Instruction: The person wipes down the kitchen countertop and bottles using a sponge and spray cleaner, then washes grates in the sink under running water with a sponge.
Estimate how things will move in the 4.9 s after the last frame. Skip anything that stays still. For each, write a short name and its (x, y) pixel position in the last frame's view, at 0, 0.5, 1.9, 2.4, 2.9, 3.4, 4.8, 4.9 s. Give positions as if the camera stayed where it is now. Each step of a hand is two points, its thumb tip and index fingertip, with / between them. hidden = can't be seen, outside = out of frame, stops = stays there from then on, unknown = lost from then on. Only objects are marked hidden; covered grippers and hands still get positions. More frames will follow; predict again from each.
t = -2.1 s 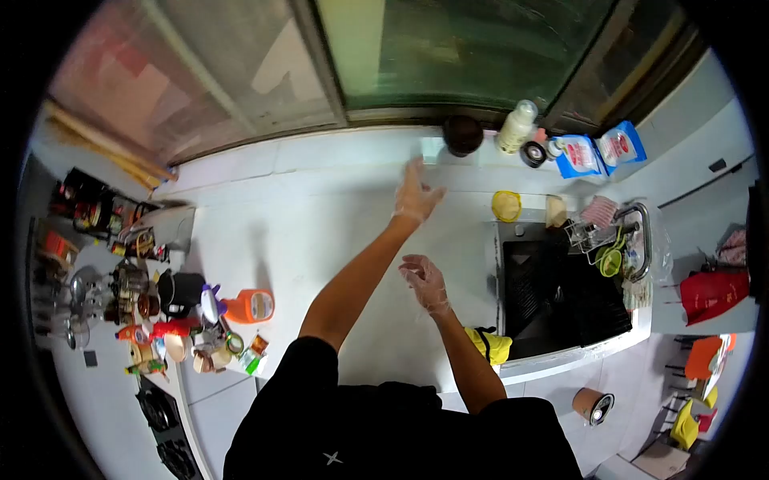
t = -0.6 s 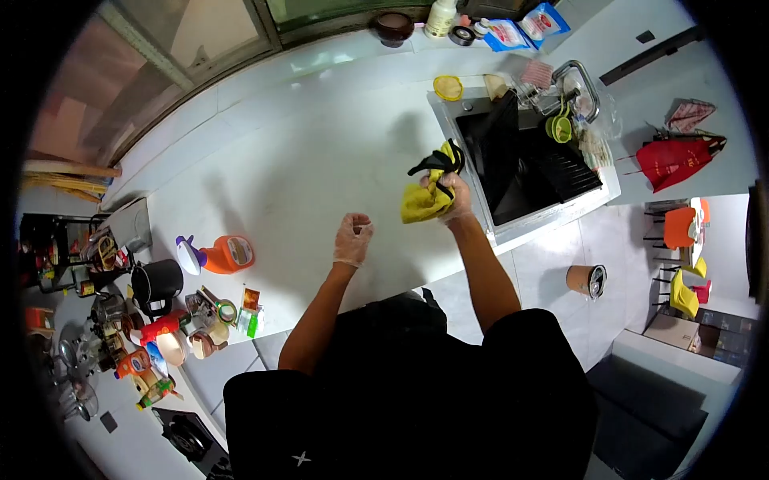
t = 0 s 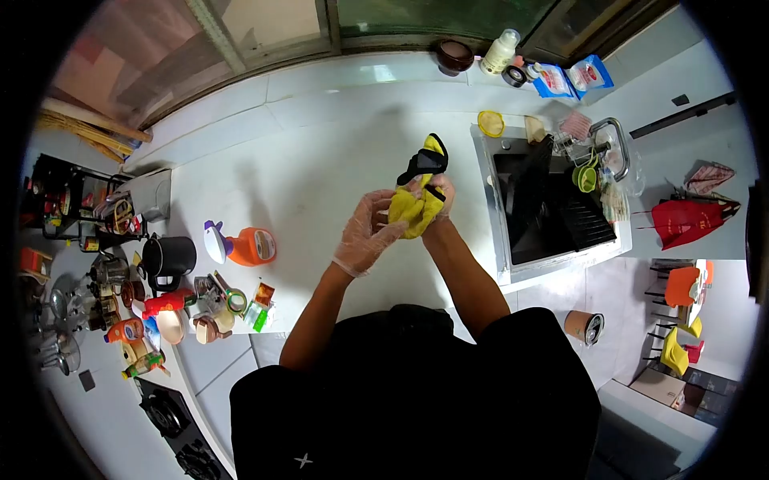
yellow and black cleaning cloth: (418, 192) (416, 189) (395, 62) (292, 94) (345, 69) (215, 130) (404, 203) (410, 206)
orange spray bottle with white and purple trigger: (245, 246) (245, 246) (245, 246) (245, 246) (245, 246) (245, 246) (354, 70) (380, 48)
left hand: (403, 226)/(392, 195) (394, 213)/(384, 184) (330, 207)/(329, 202) (326, 215)/(326, 210) (305, 238)/(305, 234) (294, 258)/(292, 254) (377, 82)/(352, 62) (395, 65)/(373, 46)
right hand: (432, 180)/(424, 180) (433, 182)/(417, 172) (381, 62)/(393, 48) (287, 94)/(281, 78) (325, 75)/(331, 54) (204, 136)/(196, 132) (414, 191)/(402, 181) (423, 194)/(412, 184)

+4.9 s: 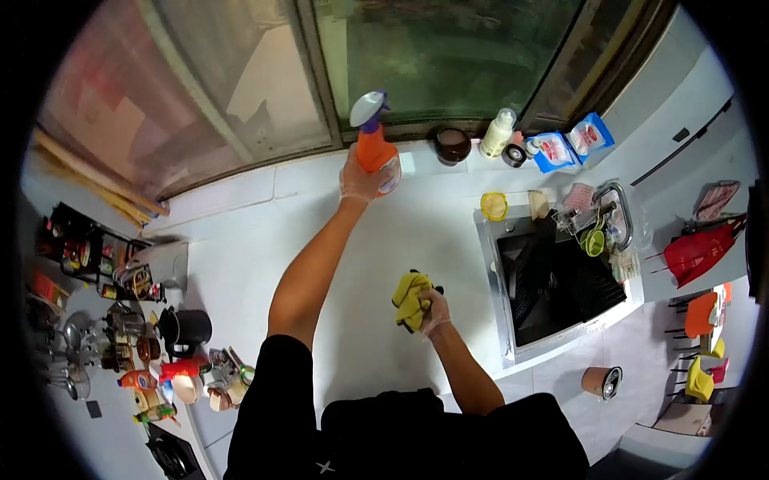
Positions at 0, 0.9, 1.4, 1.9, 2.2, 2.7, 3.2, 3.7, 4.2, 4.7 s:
yellow and black cleaning cloth: (413, 300) (389, 344) (344, 375) (323, 362) (337, 371) stops
orange spray bottle with white and purple trigger: (375, 150) (374, 295) (378, 311) stops
green and white sachet: (267, 392) (267, 392) (267, 392) (267, 392) (270, 389) (276, 377) (264, 352) (261, 325) (306, 188) (410, 145)
brown sauce sachet: (275, 373) (275, 373) (275, 373) (275, 373) (272, 376) (280, 373) (275, 346) (275, 324) (327, 190) (420, 161)
small green strainer with handle: (246, 373) (246, 373) (246, 373) (246, 373) (246, 373) (246, 373) (244, 375) (248, 361) (282, 267) (334, 205)
left hand: (391, 168)/(369, 147) (378, 316)/(358, 297) (295, 395)/(283, 389) (269, 396)/(263, 400) (275, 397)/(268, 398) (278, 383)/(273, 382) (256, 381)/(248, 375) (259, 362)/(252, 357) (275, 274)/(272, 258) (322, 211)/(321, 197)
right hand: (422, 295)/(412, 284) (391, 348)/(370, 339) (332, 381)/(325, 381) (314, 380)/(304, 363) (274, 386)/(259, 371) (266, 383)/(271, 378) (258, 350)/(257, 339) (260, 329)/(261, 318) (305, 192)/(318, 184) (424, 154)/(418, 157)

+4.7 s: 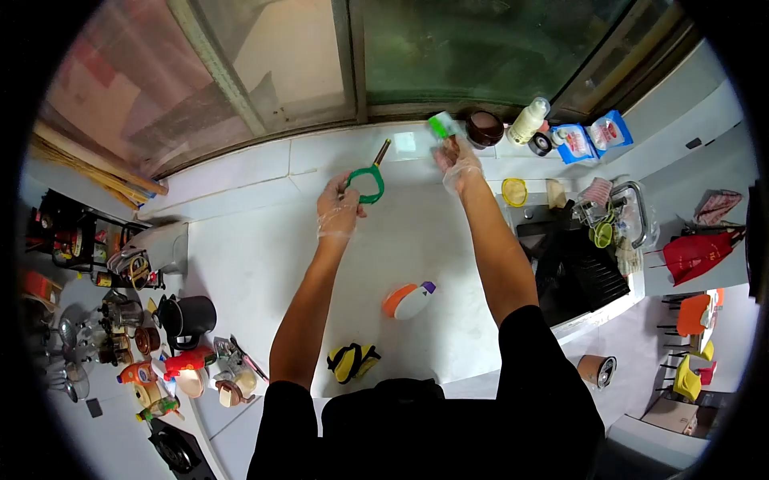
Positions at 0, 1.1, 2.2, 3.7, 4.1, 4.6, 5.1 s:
small green strainer with handle: (365, 185) (385, 140) stops
pink and black toothbrush: (249, 358) (249, 358) (261, 362) (255, 325) (264, 317) (230, 326) (246, 313)
silver pill blister pack: (228, 364) (228, 364) (228, 364) (234, 359) (248, 339) (241, 335) (259, 337)
silver foil packet: (225, 348) (225, 348) (225, 348) (225, 348) (225, 348) (221, 346) (237, 331)
left hand: (353, 191)/(351, 175) (319, 282)/(318, 275) (270, 379)/(259, 373) (255, 350)/(236, 349) (277, 338)/(263, 329) (241, 345)/(215, 344) (252, 342)/(239, 331)
right hand: (458, 136)/(450, 138) (404, 268)/(398, 257) (237, 367)/(233, 352) (262, 336)/(265, 338) (265, 331)/(276, 320) (239, 341)/(245, 320) (258, 323)/(264, 314)

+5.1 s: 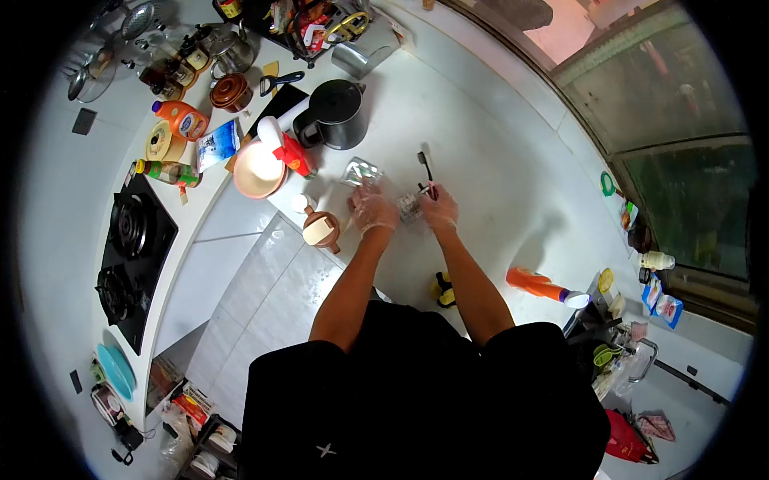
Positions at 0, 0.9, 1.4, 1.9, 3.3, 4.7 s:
pink and black toothbrush: (429, 179) (428, 189) (634, 208) (639, 198) (621, 208) (621, 208)
silver pill blister pack: (410, 206) (422, 211) (624, 227) (639, 209) hidden hidden
silver foil packet: (363, 174) (400, 198) (549, 181) (592, 186) (573, 398) outside
left hand: (386, 201)/(379, 179) (399, 204)/(392, 197) (559, 198)/(554, 185) (604, 201)/(601, 195) (569, 407)/(569, 402) (519, 475)/(516, 470)
right hand: (422, 195)/(428, 191) (420, 209)/(423, 210) (615, 224)/(613, 222) (629, 206)/(629, 208) (535, 395)/(534, 392) outside

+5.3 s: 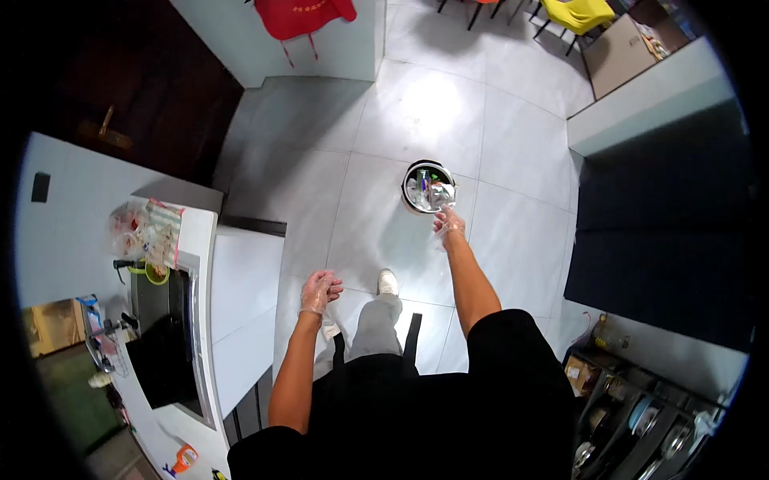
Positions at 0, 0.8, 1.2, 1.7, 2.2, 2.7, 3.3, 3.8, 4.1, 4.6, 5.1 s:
brown sippy cup with cream lid: outside outside outside outside outside outside outside outside outside outside (164, 421)
left hand: (330, 272)/(331, 272) (263, 424)/(264, 419) (286, 471)/(285, 467) outside outside outside outside outside outside outside (174, 425)/(172, 421)
right hand: (442, 206)/(440, 209) (263, 408)/(264, 405) (276, 475)/(277, 472) outside outside outside outside outside outside outside/(210, 477) (194, 448)/(195, 444)

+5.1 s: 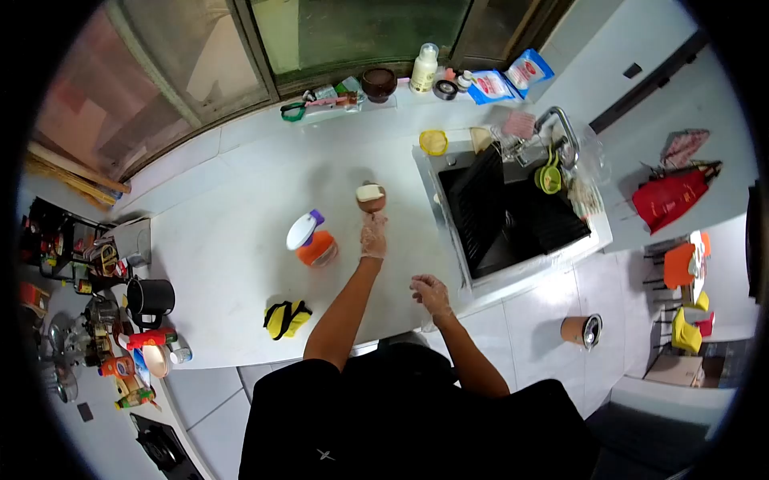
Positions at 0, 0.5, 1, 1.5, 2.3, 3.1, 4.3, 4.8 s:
brown sippy cup with cream lid: (371, 198) (323, 150) stops
small white pill bottle: (180, 355) (180, 355) (180, 355) (180, 355) (182, 301) (240, 116) (155, 191) (155, 191)
left hand: (380, 221)/(377, 213) (348, 140)/(342, 143) (415, 230)/(417, 215) (220, 365)/(211, 365) (195, 298)/(189, 294) (259, 132)/(245, 123) (152, 373)/(157, 365) (155, 385)/(161, 375)
right hand: (415, 281)/(413, 279) (442, 243)/(439, 241) (393, 257)/(389, 254) (235, 354)/(235, 352) (212, 317)/(216, 313) (234, 251)/(236, 251) (163, 367)/(164, 352) (181, 376)/(176, 354)

